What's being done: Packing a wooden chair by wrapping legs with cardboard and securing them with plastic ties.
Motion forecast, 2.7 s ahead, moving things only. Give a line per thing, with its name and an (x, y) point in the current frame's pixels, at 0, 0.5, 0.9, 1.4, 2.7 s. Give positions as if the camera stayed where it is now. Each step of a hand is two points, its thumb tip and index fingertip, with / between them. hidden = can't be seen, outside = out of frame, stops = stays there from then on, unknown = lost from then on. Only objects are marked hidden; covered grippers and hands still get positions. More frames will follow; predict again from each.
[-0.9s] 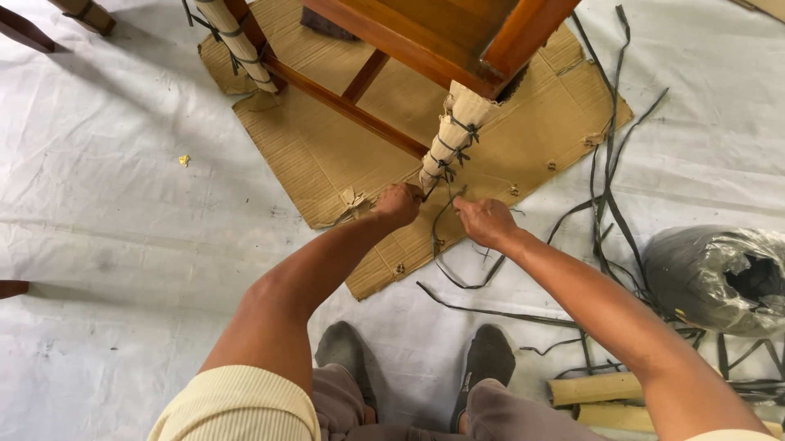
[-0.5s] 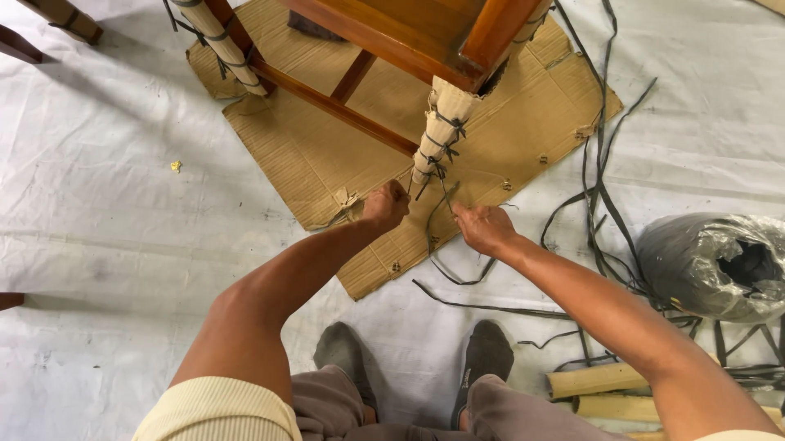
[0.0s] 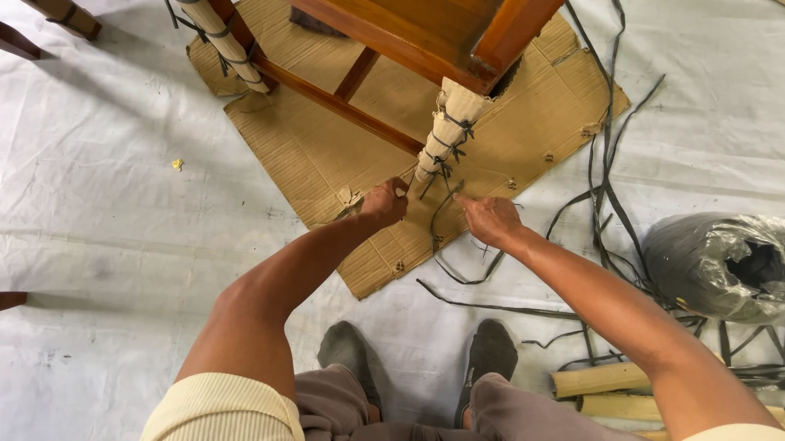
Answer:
black plastic tie strip: (432, 173) (430, 176) (430, 175) (432, 181) (430, 189)
left hand: (404, 198)/(404, 189) (406, 207)/(409, 194) (403, 209)/(409, 202) (428, 201)/(423, 204) (437, 212)/(440, 207)
right hand: (469, 210)/(457, 196) (477, 199)/(457, 174) (476, 201)/(471, 186) (452, 216)/(457, 220) (429, 196)/(434, 197)

